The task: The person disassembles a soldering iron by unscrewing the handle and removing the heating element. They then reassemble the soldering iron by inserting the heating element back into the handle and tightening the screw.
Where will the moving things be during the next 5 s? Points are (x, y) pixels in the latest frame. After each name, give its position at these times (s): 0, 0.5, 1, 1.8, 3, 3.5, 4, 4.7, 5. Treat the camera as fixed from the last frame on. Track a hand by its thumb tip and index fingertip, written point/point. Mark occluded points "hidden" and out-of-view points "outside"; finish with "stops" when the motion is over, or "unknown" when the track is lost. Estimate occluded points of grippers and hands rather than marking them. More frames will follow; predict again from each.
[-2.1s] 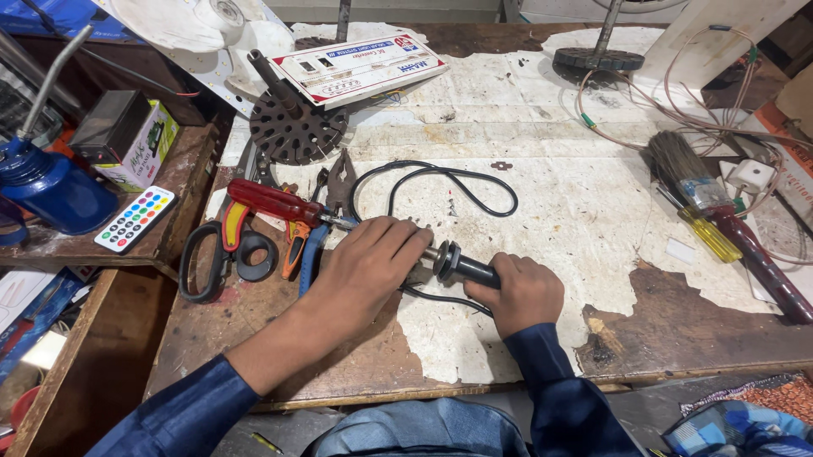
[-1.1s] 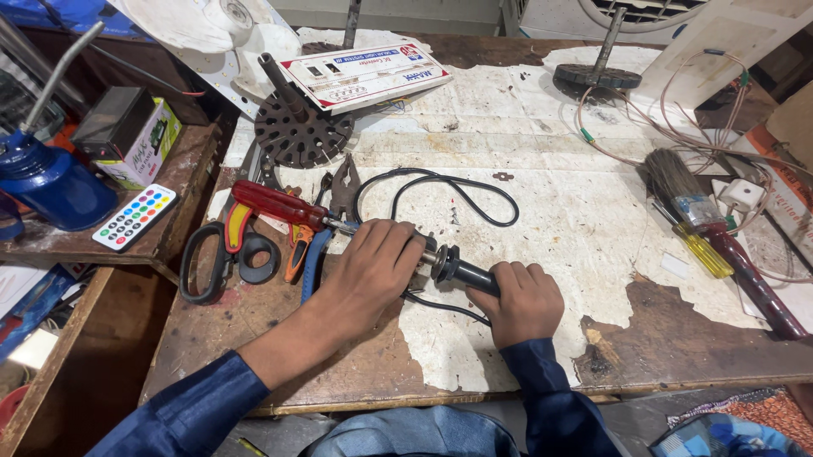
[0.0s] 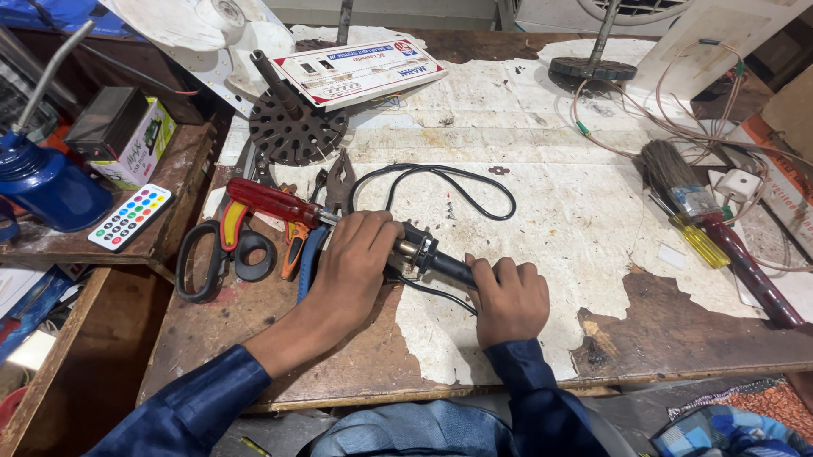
black soldering iron handle with cord: (464, 272) (466, 273) (468, 272) (473, 267) (473, 252) (459, 239) (450, 240) stops
metal heating element barrel with tip: (370, 232) (370, 236) (370, 234) (376, 224) (375, 217) (341, 201) (335, 203) (344, 209) (343, 207)
left hand: (387, 264)/(400, 234) (374, 253)/(399, 234) (389, 267)/(395, 231) (396, 246)/(402, 220) (380, 234)/(396, 217) (354, 218)/(370, 204) (335, 226)/(364, 207) (388, 235)/(419, 190) (452, 261)/(479, 228)
right hand: (465, 284)/(474, 267) (465, 291)/(479, 271) (460, 288)/(482, 274) (458, 278)/(488, 263) (485, 267)/(496, 254) (487, 261)/(491, 246) (512, 265)/(487, 243) (514, 265)/(489, 246) (527, 265)/(496, 256)

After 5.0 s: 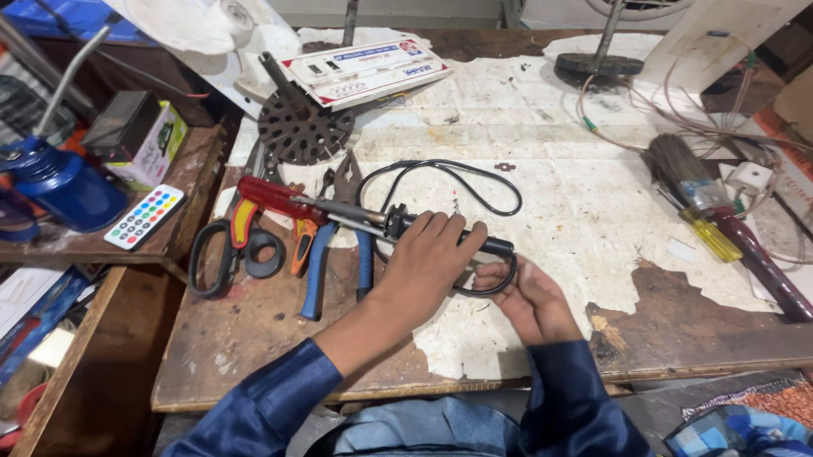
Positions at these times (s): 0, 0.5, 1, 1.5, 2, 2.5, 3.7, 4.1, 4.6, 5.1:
black soldering iron handle with cord: (452, 236) (457, 223) (448, 214) (448, 202) (454, 213) (451, 192) (449, 231) (455, 246) (466, 258) (453, 269)
metal heating element barrel with tip: (340, 208) (343, 151) (339, 141) (352, 130) (377, 121) (366, 93) (380, 142) (393, 151) (400, 165) (371, 209)
left hand: (454, 260)/(481, 226) (465, 250)/(485, 234) (455, 244)/(472, 230) (442, 248)/(473, 217) (459, 238)/(472, 232) (452, 217)/(462, 214) (449, 255)/(464, 252) (449, 264)/(465, 258) (424, 260)/(477, 264) (357, 224)/(386, 213)
right hand: (531, 263)/(499, 254) (517, 261)/(496, 275) (510, 260)/(495, 245) (502, 270)/(497, 267) (498, 272)/(492, 268) (492, 260)/(483, 248) (477, 279)/(477, 256) (481, 274)/(468, 262) (488, 281)/(473, 271) (486, 284)/(469, 279)

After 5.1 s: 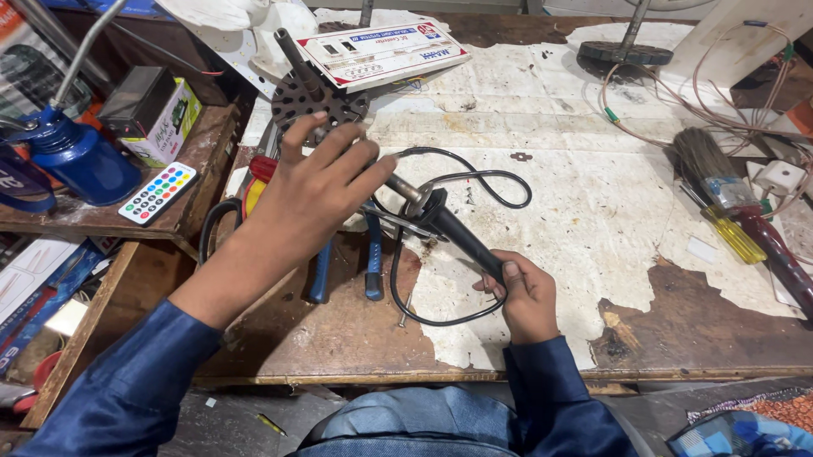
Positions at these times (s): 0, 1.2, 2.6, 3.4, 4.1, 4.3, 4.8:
black soldering iron handle with cord: (467, 242) (473, 266) (484, 258) (483, 259) (492, 260) (494, 263) (509, 272)
metal heating element barrel with tip: (371, 163) (381, 167) (428, 153) (429, 150) (442, 133) (446, 130) (363, 109)
left hand: (352, 175)/(388, 160) (376, 175)/(397, 173) (444, 144)/(420, 127) (438, 139)/(426, 132) (453, 131)/(438, 112) (459, 132)/(443, 108) (344, 74)/(357, 67)
right hand: (506, 262)/(485, 255) (484, 258)/(469, 266) (474, 251)/(471, 276) (467, 258)/(469, 279) (472, 264)/(474, 276) (475, 264)/(476, 277) (490, 276)/(489, 285)

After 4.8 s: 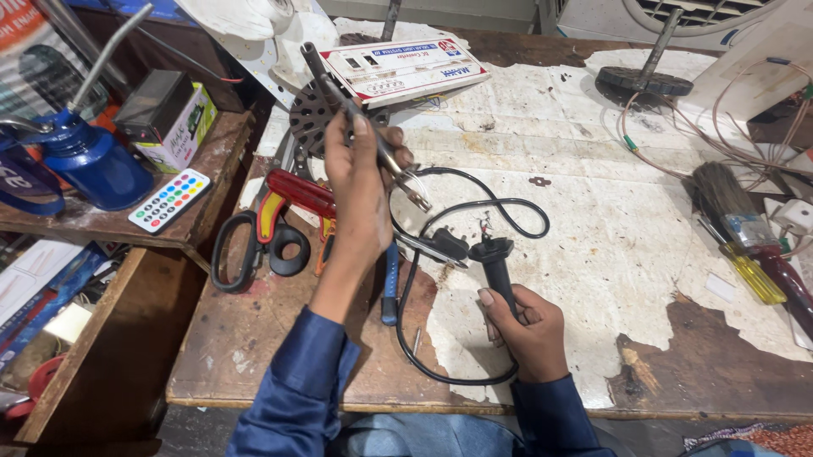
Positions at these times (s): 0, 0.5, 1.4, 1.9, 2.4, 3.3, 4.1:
metal heating element barrel with tip: (376, 143) (417, 145) (422, 144) (425, 149) (416, 149) stops
left hand: (362, 114)/(372, 104) (413, 132)/(415, 115) (426, 129)/(422, 116) (435, 135)/(416, 115) (423, 134)/(403, 110) (413, 134)/(401, 109) (417, 133)/(394, 104)
right hand: (485, 298)/(484, 306) (489, 302)/(488, 308) (487, 298)/(484, 284) (485, 306)/(490, 279) (484, 309)/(492, 278) (486, 308)/(491, 282) (488, 305)/(488, 285)

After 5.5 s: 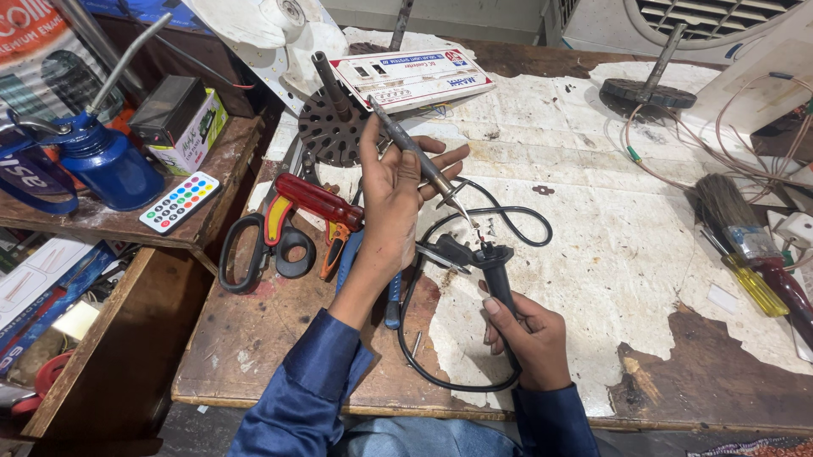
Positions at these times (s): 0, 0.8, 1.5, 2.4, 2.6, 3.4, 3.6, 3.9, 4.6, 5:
black soldering iron handle with cord: (503, 301) (504, 301) (502, 302) (532, 301) (531, 302) (523, 299) stops
metal heating element barrel with tip: (415, 152) (429, 153) (415, 156) (487, 222) (490, 223) (482, 208) (481, 206) (476, 204) (470, 203) (459, 196)
left hand: (412, 147)/(385, 105) (437, 155)/(380, 105) (420, 154)/(354, 112) (486, 234)/(531, 238) (490, 238)/(533, 237) (468, 229)/(507, 224) (472, 226)/(504, 220) (478, 233)/(499, 222) (499, 217)/(496, 218) (487, 201)/(488, 203)
right hand: (489, 307)/(484, 290) (492, 301)/(482, 291) (507, 294)/(484, 286) (510, 309)/(519, 278) (508, 309)/(519, 277) (502, 306)/(509, 275) (499, 305)/(507, 276) (497, 305)/(507, 274) (498, 302)/(503, 275) (503, 298)/(501, 281)

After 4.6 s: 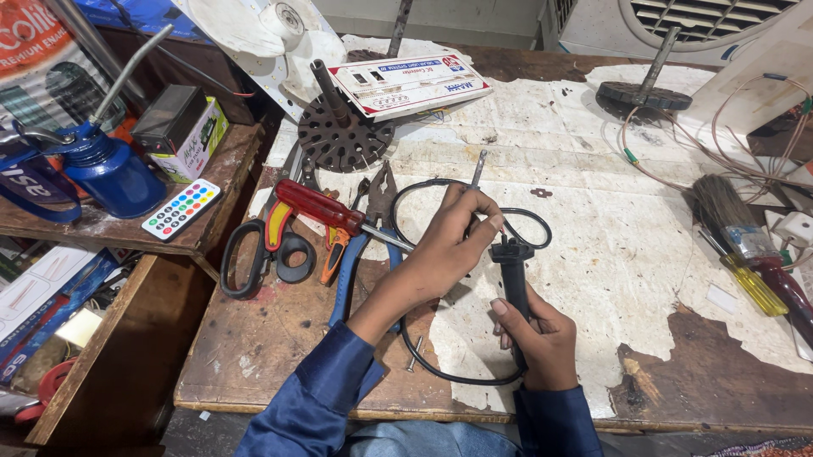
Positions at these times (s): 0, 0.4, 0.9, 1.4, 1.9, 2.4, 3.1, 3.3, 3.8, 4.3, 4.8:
left hand: (499, 221)/(496, 222) (487, 204)/(488, 207) (493, 232)/(493, 211) (481, 217)/(480, 213) (504, 227)/(493, 217) (499, 213)/(479, 213) (495, 212)/(488, 213) (488, 210)/(494, 212) (486, 225)/(490, 215) (497, 228)/(494, 218) (499, 222)/(499, 215)

